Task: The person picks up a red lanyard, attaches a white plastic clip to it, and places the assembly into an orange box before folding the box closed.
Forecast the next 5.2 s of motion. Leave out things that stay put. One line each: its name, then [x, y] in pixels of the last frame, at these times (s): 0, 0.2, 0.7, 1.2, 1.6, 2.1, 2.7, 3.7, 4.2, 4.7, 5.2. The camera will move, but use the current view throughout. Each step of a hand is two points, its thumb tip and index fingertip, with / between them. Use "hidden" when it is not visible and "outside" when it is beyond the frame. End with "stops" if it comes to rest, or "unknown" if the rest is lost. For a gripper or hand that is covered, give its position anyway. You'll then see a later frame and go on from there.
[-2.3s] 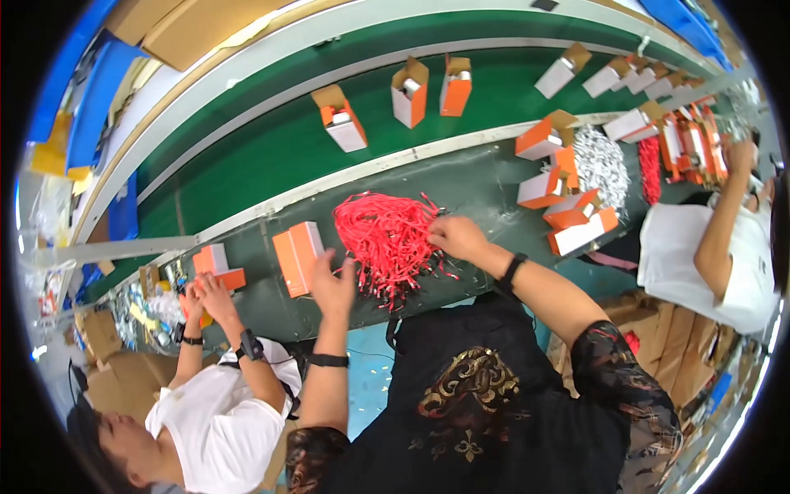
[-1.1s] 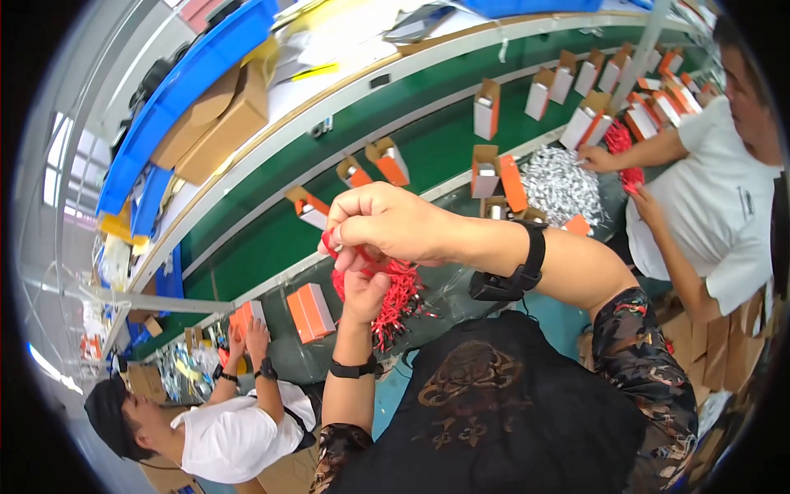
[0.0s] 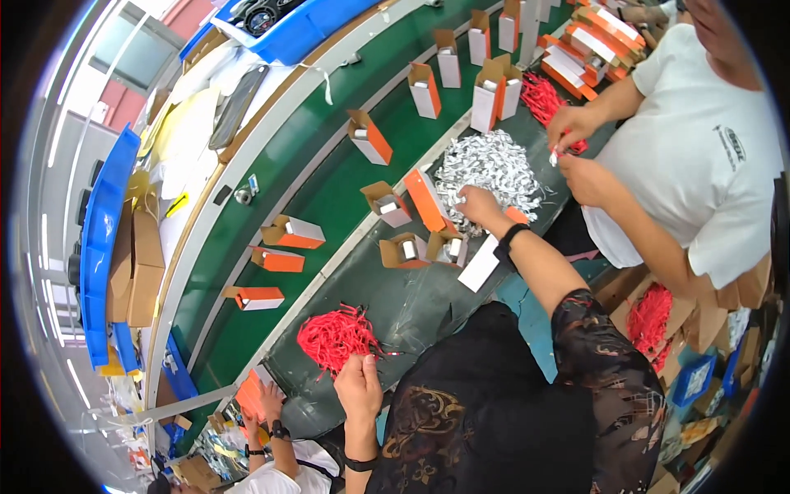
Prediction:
red lanyard: [377, 354] [383, 357] [365, 357] [340, 353] [356, 352] [369, 369] [381, 377] [369, 323] [395, 312] [453, 285] hidden
small white cord bundle: hidden hidden hidden [411, 238] [350, 332] [355, 362] [378, 390] [360, 313] [386, 306] [439, 276] hidden
orange and white box: [404, 252] [404, 252] [404, 252] [404, 252] [404, 252] [404, 252] [404, 252] [404, 252] [404, 252] [409, 250] [360, 283]
left hand: [367, 358]/[367, 366] [362, 365]/[363, 371] [371, 368]/[363, 369] [337, 353]/[335, 351] [359, 358]/[352, 352] [351, 350]/[363, 338] [372, 364]/[372, 361] [356, 335]/[368, 322] [375, 326]/[397, 313] [417, 273]/[391, 239] [394, 294]/[369, 277]
right hand: [459, 207]/[463, 200] [462, 200]/[465, 197] [470, 199]/[472, 195] [430, 256]/[421, 246] [369, 359]/[360, 342] [358, 365]/[347, 348] [396, 383]/[390, 378] [390, 338]/[374, 328] [407, 326]/[398, 313] [461, 287]/[454, 283] [389, 303]/[385, 293]

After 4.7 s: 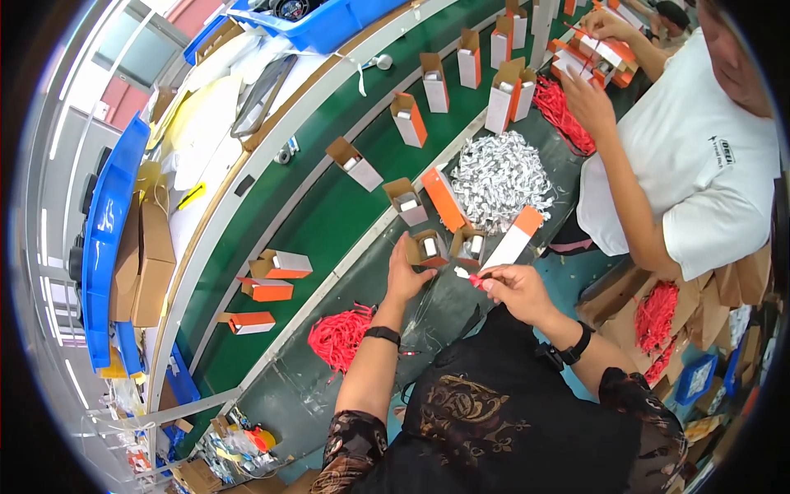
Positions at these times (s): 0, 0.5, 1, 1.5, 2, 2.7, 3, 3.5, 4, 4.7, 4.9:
orange and white box: [427, 248] [388, 278] [379, 316] [397, 345] [391, 380] [399, 376] [408, 367] [409, 366] [389, 363] [367, 360] [302, 383]
left hand: [433, 271]/[408, 237] [415, 292]/[392, 274] [394, 319]/[378, 303] [416, 362]/[388, 308] [341, 365]/[372, 318] [371, 369]/[364, 333] [387, 335]/[379, 307] [411, 346]/[389, 308] [392, 350]/[365, 318] [369, 361]/[328, 342] [315, 381]/[277, 376]
right hand: [485, 284]/[477, 279] [415, 300]/[410, 290] [414, 333]/[411, 327] [419, 371]/[400, 332] [407, 383]/[380, 341] [389, 360]/[381, 345] [406, 340]/[389, 322] [417, 339]/[397, 322] [401, 347]/[387, 322] [440, 312]/[428, 287] [487, 315]/[482, 302]

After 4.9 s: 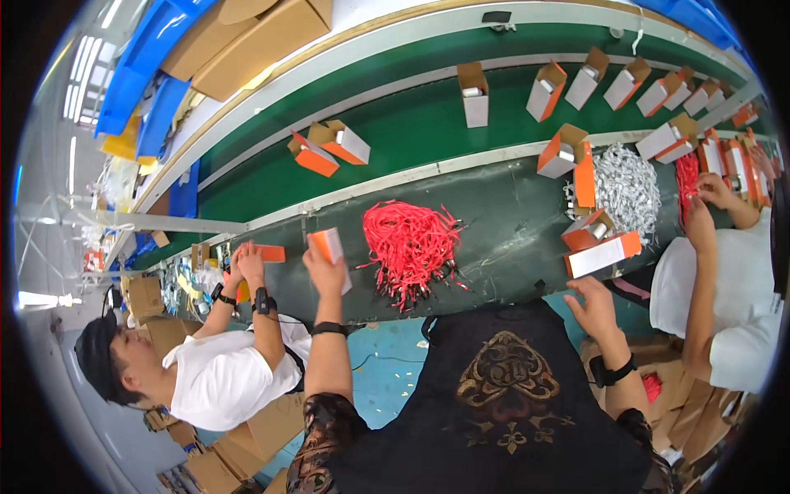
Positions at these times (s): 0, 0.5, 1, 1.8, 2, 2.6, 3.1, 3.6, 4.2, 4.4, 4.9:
red lanyard: hidden [399, 254] [341, 243] [495, 255] [529, 313] [509, 267] [476, 302] [500, 317] [503, 271] [524, 253] [531, 263]
small white cord bundle: hidden hidden hidden hidden hidden hidden hidden hidden [620, 213] [619, 221] [522, 250]
left hand: [342, 262]/[306, 237] [402, 243]/[391, 246] [321, 238]/[329, 243] [453, 289]/[453, 236] [551, 316]/[550, 291] [446, 250]/[464, 272] [461, 270]/[462, 293] [498, 289]/[505, 288] [504, 271]/[500, 261] [523, 256]/[511, 248] [523, 271]/[519, 266]
right hand: [568, 298]/[572, 283] [564, 316]/[568, 304] [545, 283]/[545, 270] [510, 290]/[525, 293] [517, 318]/[545, 320] [541, 271]/[543, 290] [587, 272]/[584, 271] [601, 220]/[604, 214] [621, 206]/[622, 200] [620, 233]/[623, 224] [530, 274]/[525, 253]

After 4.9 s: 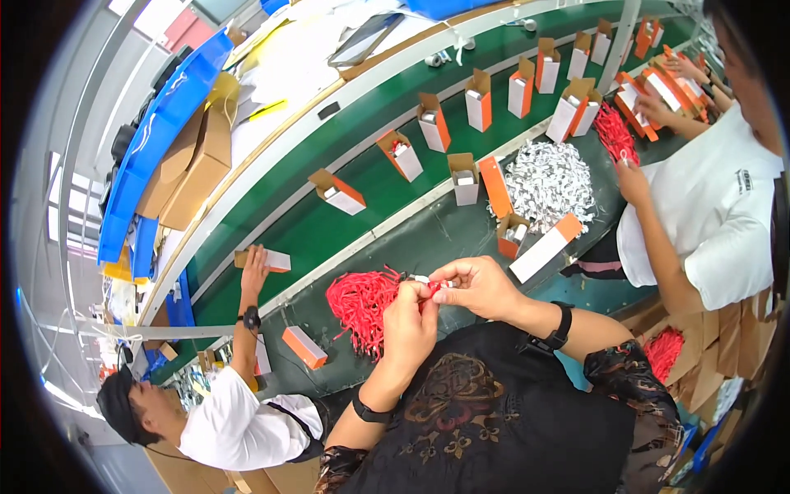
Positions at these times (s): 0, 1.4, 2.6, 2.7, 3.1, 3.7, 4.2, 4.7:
red lanyard: [436, 288] [419, 324] hidden hidden [480, 236] [497, 236] [445, 255] [391, 274]
small white cord bundle: [422, 280] [412, 311] [431, 284] [448, 275] [476, 233] [490, 233] hidden hidden
orange and white box: [463, 179] [463, 179] [463, 179] [463, 179] [463, 179] [457, 196] [398, 263] [383, 289]
left hand: [433, 297]/[424, 294] [417, 308]/[421, 309] [432, 301]/[434, 294] [446, 303]/[441, 277] [446, 260]/[421, 226] [460, 212]/[444, 179] [415, 282]/[386, 248] [408, 301]/[366, 270]
right hand: [436, 297]/[429, 282] [426, 289]/[423, 282] [441, 288]/[426, 269] [439, 278]/[427, 268] [488, 242]/[477, 230] [509, 243]/[502, 229] [424, 270]/[411, 260] [416, 308]/[393, 288]

